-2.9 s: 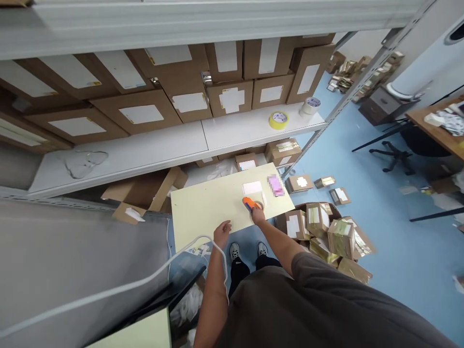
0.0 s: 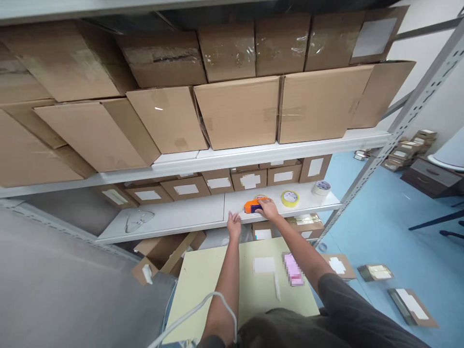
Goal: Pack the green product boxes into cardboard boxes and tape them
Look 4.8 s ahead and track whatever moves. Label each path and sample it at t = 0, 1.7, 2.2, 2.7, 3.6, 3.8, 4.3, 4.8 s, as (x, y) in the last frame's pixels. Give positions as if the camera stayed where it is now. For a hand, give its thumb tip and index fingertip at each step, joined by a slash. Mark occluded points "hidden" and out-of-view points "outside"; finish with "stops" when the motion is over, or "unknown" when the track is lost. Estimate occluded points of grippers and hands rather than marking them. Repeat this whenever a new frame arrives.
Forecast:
green product box: hidden outside outside outside (215, 286) stops
left hand: (240, 211)/(236, 207) outside outside outside (218, 298)/(214, 274) (212, 296)/(212, 274) (210, 292)/(212, 278) (207, 290)/(211, 276)
right hand: (256, 210)/(256, 202) outside unknown

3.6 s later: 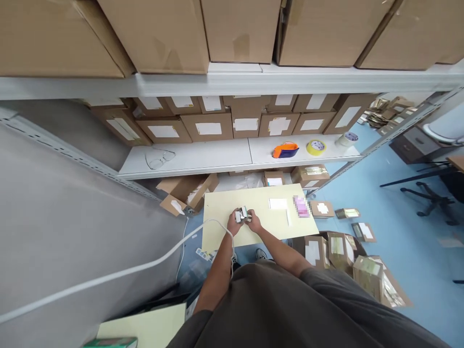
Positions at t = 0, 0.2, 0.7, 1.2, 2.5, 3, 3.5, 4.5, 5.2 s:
white bottle with silver lid: hidden hidden hidden (241, 214) (227, 208) (241, 207) (246, 199) (251, 191) (258, 186)
left hand: (247, 222)/(240, 207) (241, 221)/(238, 207) (239, 219)/(239, 209) (236, 218)/(237, 208) unknown
right hand: (246, 222)/(247, 213) (246, 222)/(244, 210) (243, 214)/(245, 211) (248, 214)/(247, 210) (228, 216)/(230, 206) (239, 207)/(244, 197) (247, 195)/(248, 187) (246, 208)/(255, 182) (248, 206)/(265, 179)

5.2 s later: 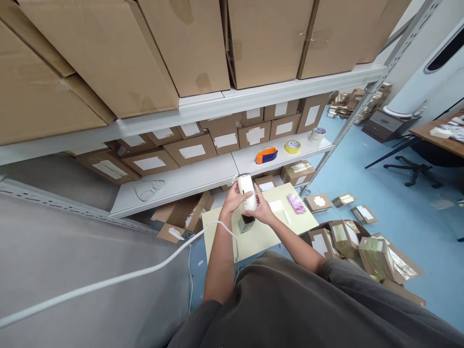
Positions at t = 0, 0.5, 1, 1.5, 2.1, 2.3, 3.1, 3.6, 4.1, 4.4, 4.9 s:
green product box: (246, 222) (246, 222) (246, 222) (244, 222) (244, 222) (242, 222) (211, 218) stops
white bottle with silver lid: (247, 192) (250, 194) (247, 204) (241, 214) (243, 222) hidden hidden hidden hidden hidden hidden
left hand: (252, 191)/(246, 181) (254, 191)/(245, 177) (252, 202)/(245, 190) (244, 218)/(241, 207) (240, 217)/(235, 210) (239, 220)/(234, 213) (212, 217)/(208, 213) (206, 216)/(199, 211) (244, 199)/(244, 192) (260, 201)/(259, 200) (253, 207)/(252, 205)
right hand: (243, 213)/(253, 184) (247, 209)/(256, 184) (256, 221)/(254, 201) (248, 217)/(249, 222) (248, 217)/(249, 220) (245, 219)/(245, 220) (212, 215)/(213, 216) (213, 215)/(215, 210) (261, 195)/(258, 188) (272, 162)/(268, 152) (265, 161)/(263, 154)

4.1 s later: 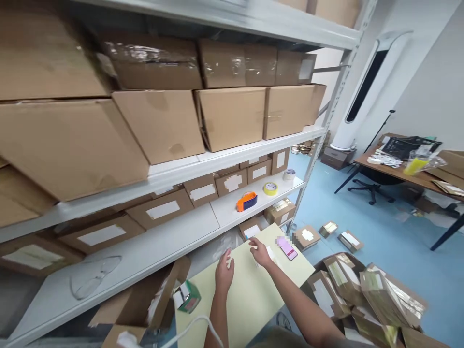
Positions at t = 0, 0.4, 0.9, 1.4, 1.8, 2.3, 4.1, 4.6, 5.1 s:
orange and blue tape dispenser: (246, 202) (248, 201) (243, 205) (252, 244) (267, 279) (270, 284) hidden (278, 282) (278, 282)
left hand: (233, 259)/(232, 249) (252, 259)/(250, 256) (245, 269)/(243, 265) (241, 281)/(242, 276) (239, 304)/(240, 300) (243, 315)/(241, 305) unknown
right hand: (251, 249)/(247, 240) (257, 208)/(251, 199) (249, 208)/(246, 201) (256, 254)/(253, 244) (273, 287)/(268, 282) (265, 279)/(260, 275) unknown

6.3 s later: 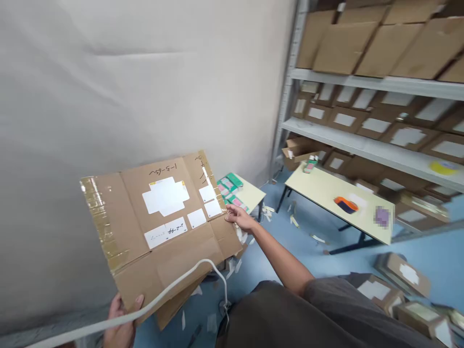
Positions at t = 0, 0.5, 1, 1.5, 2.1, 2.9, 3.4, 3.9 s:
orange and blue tape dispenser: (346, 205) (346, 205) (346, 205) (346, 205) (354, 202) (359, 202) stops
brown cardboard box with white labels: (163, 227) (279, 177) (315, 165) (336, 161) (342, 166) (351, 168) (343, 165) (330, 165)
left hand: (147, 290)/(134, 278) (258, 193)/(250, 189) (300, 160)/(298, 158) (326, 165)/(325, 163) (336, 171)/(336, 168) (337, 149)/(332, 145) unknown
right hand: (223, 219)/(222, 210) (311, 196)/(309, 191) (323, 189)/(326, 188) unknown

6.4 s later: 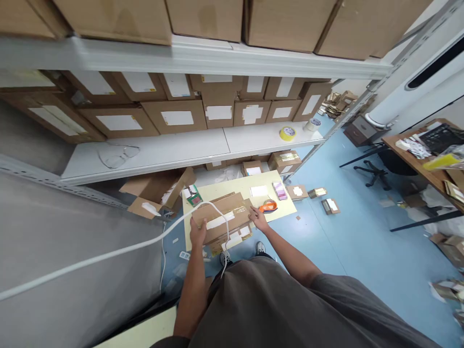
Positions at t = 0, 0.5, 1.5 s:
orange and blue tape dispenser: (268, 207) (268, 207) (246, 212)
brown cardboard box with white labels: (221, 220) (224, 220) (239, 216)
left hand: (206, 219)/(194, 216) (206, 223)/(198, 219) (223, 214)/(209, 209)
right hand: (250, 215)/(250, 207) (272, 214)/(269, 210) (247, 216)/(244, 211)

